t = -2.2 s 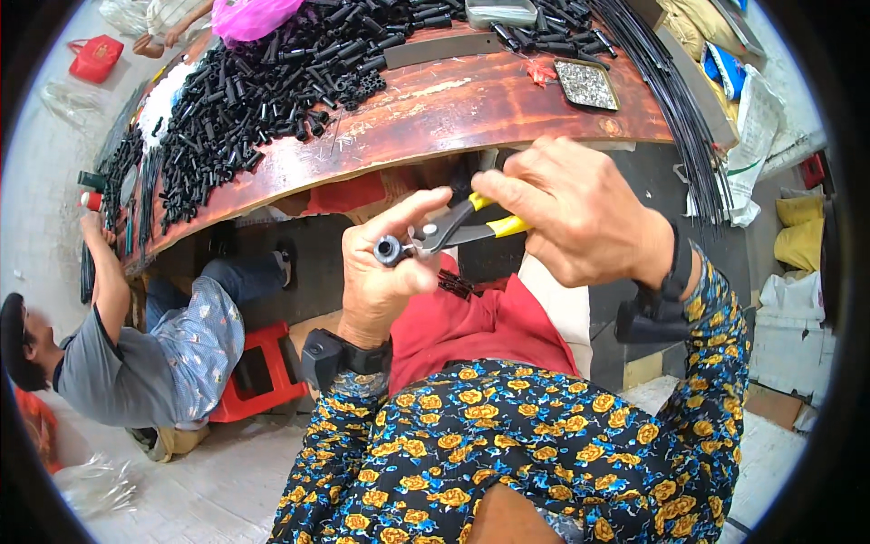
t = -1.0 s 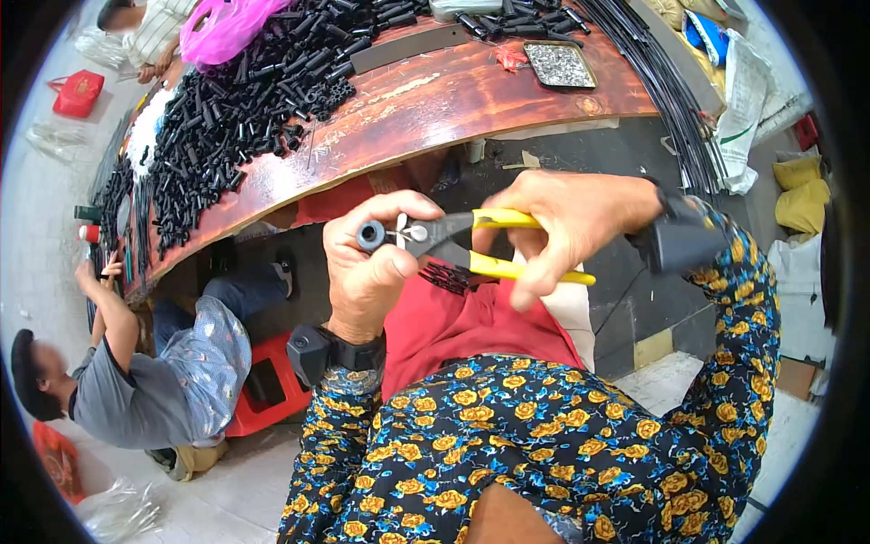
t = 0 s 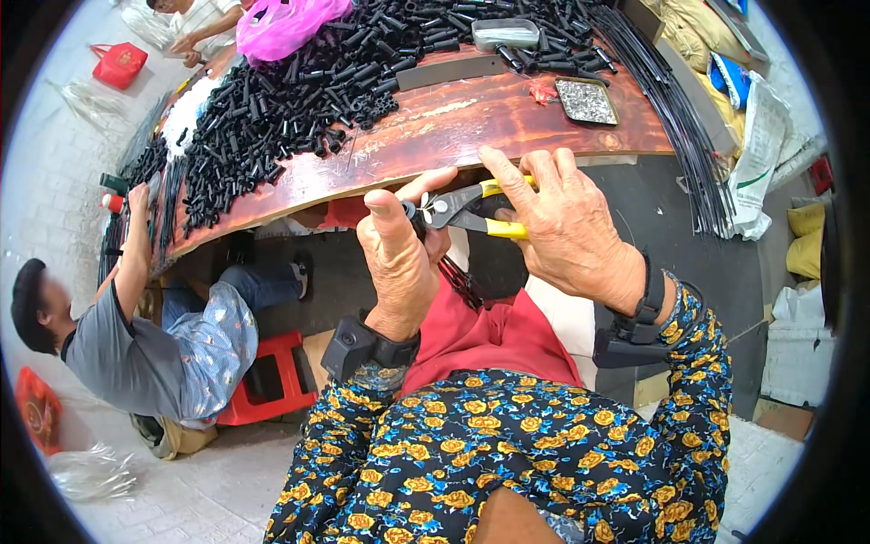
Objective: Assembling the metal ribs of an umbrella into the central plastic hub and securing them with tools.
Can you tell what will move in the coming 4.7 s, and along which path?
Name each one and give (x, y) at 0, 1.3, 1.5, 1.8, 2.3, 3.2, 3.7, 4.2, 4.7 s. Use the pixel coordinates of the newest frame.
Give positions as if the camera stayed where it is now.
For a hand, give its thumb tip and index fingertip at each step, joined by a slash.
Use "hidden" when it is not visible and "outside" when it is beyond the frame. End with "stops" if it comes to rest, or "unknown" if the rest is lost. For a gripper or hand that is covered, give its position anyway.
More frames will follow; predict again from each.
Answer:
yellow-handled pliers: (478, 209) (578, 123) (607, 76) (567, 83) (579, 77) (575, 105) (460, 170) (477, 157) (487, 148)
umbrella rib assembly with black hub: (432, 248) (452, 248) (462, 249) (468, 243) (483, 239) (464, 250) (450, 262) stops
left hand: (364, 197)/(449, 180) (361, 208)/(457, 180) (353, 220)/(437, 206) (387, 234)/(440, 231) (405, 231)/(460, 224) (375, 203)/(458, 163) (368, 212)/(435, 186) (372, 207)/(454, 184) (372, 209)/(451, 183)
right hand: (518, 219)/(490, 148) (581, 181)/(581, 162) (614, 109)/(612, 102) (589, 105)/(592, 98) (594, 100)/(593, 93) (542, 174)/(524, 145) (450, 225)/(433, 196) (453, 221)/(440, 197) (453, 216)/(438, 189)

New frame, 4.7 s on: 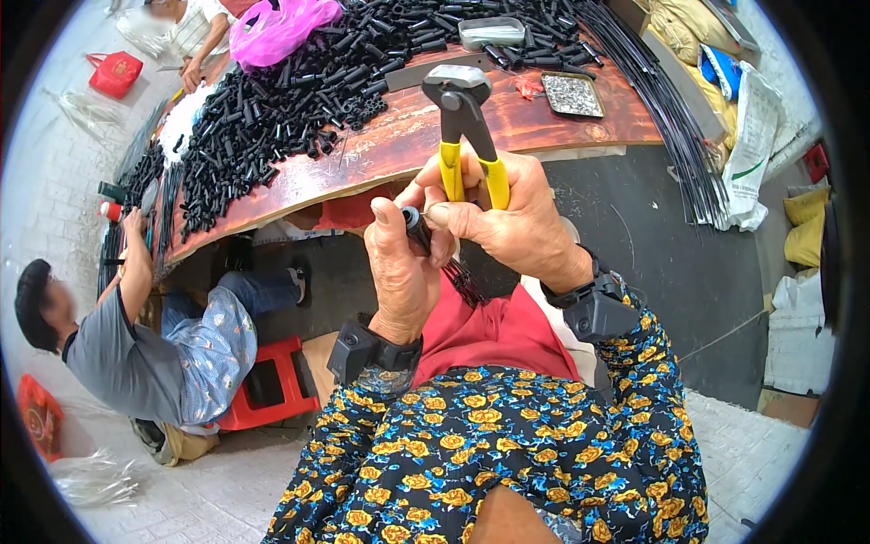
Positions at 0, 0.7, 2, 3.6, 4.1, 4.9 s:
yellow-handled pliers: (469, 143) (442, 173) (450, 211) (490, 126) (464, 102) (499, 113)
umbrella rib assembly with black hub: (435, 253) (437, 261) (406, 260) (268, 273) (233, 359) hidden
left hand: (361, 205)/(438, 179) (368, 199)/(429, 169) (331, 211)/(421, 189) (83, 303)/(112, 227) (142, 329)/(187, 304) (315, 325)/(303, 324)
right hand: (439, 209)/(423, 183) (429, 221)/(424, 207) (490, 198)/(447, 149) (486, 149)/(510, 120) (469, 133)/(471, 118) (634, 190)/(636, 184)

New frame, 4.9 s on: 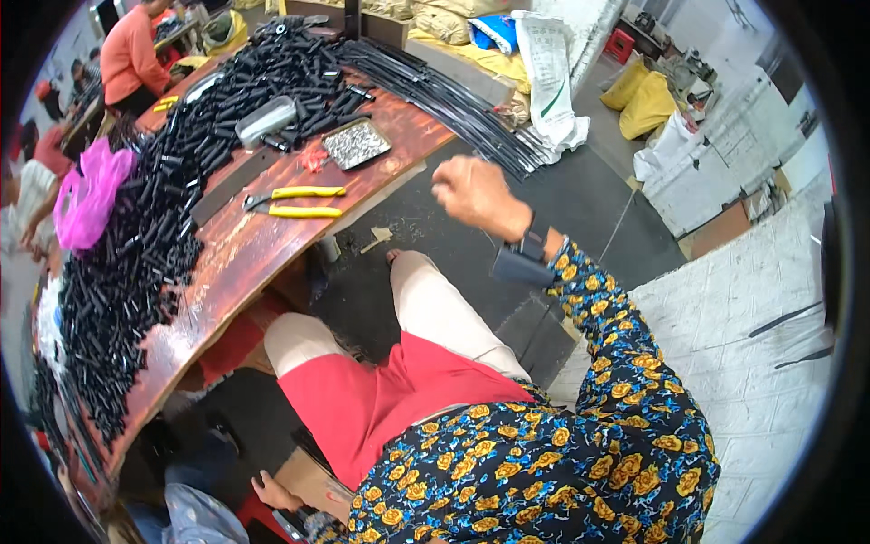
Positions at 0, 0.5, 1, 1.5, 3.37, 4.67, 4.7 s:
bundle of loose black umbrella ribs: hidden hidden (427, 85) (426, 89) (436, 35) (411, 65) (392, 60)
left hand: (261, 472)/(252, 477) (131, 505)/(134, 479) (204, 360)/(214, 353) (287, 350)/(295, 349) (296, 329)/(306, 330) (276, 325)/(286, 324) (270, 320)/(281, 319)
right hand: (441, 190)/(441, 184) (441, 119)/(445, 114) (442, 101)/(451, 101) (456, 110)/(460, 104) (441, 31)/(442, 32) (385, 30)/(391, 35) (385, 34)/(394, 33)

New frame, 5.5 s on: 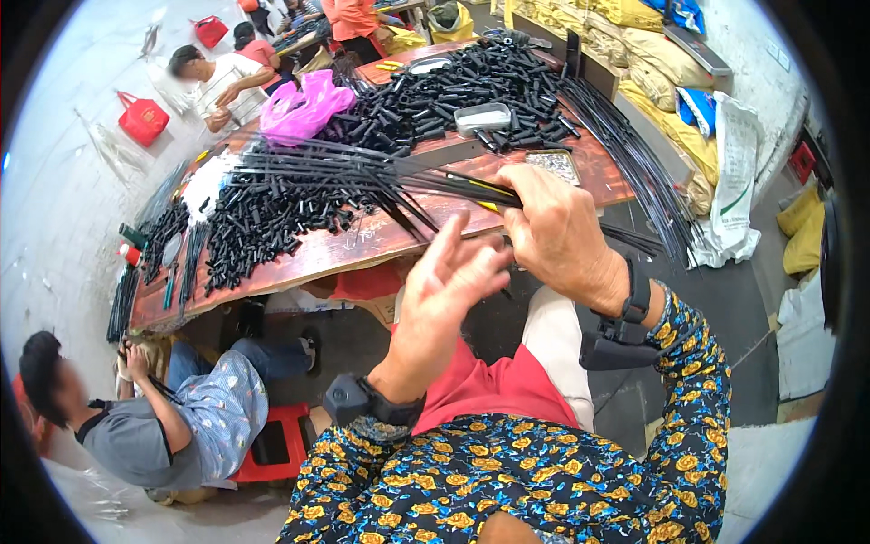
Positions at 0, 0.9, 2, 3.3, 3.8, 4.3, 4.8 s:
bundle of loose black umbrella ribs: (442, 182) (397, 246) (395, 256) (397, 257) (393, 244) (407, 242) (393, 251)
left hand: (478, 249)/(464, 214) (383, 231)/(408, 210) (384, 231)/(400, 219) (388, 243)/(406, 216) (388, 242)/(405, 207) (386, 244)/(404, 211) (390, 228)/(399, 211)
right hand: (515, 209)/(506, 180) (443, 282)/(435, 299) (452, 268)/(462, 284) (441, 289)/(443, 294) (432, 289)/(429, 290) (446, 270)/(437, 276) (450, 284)/(448, 290)

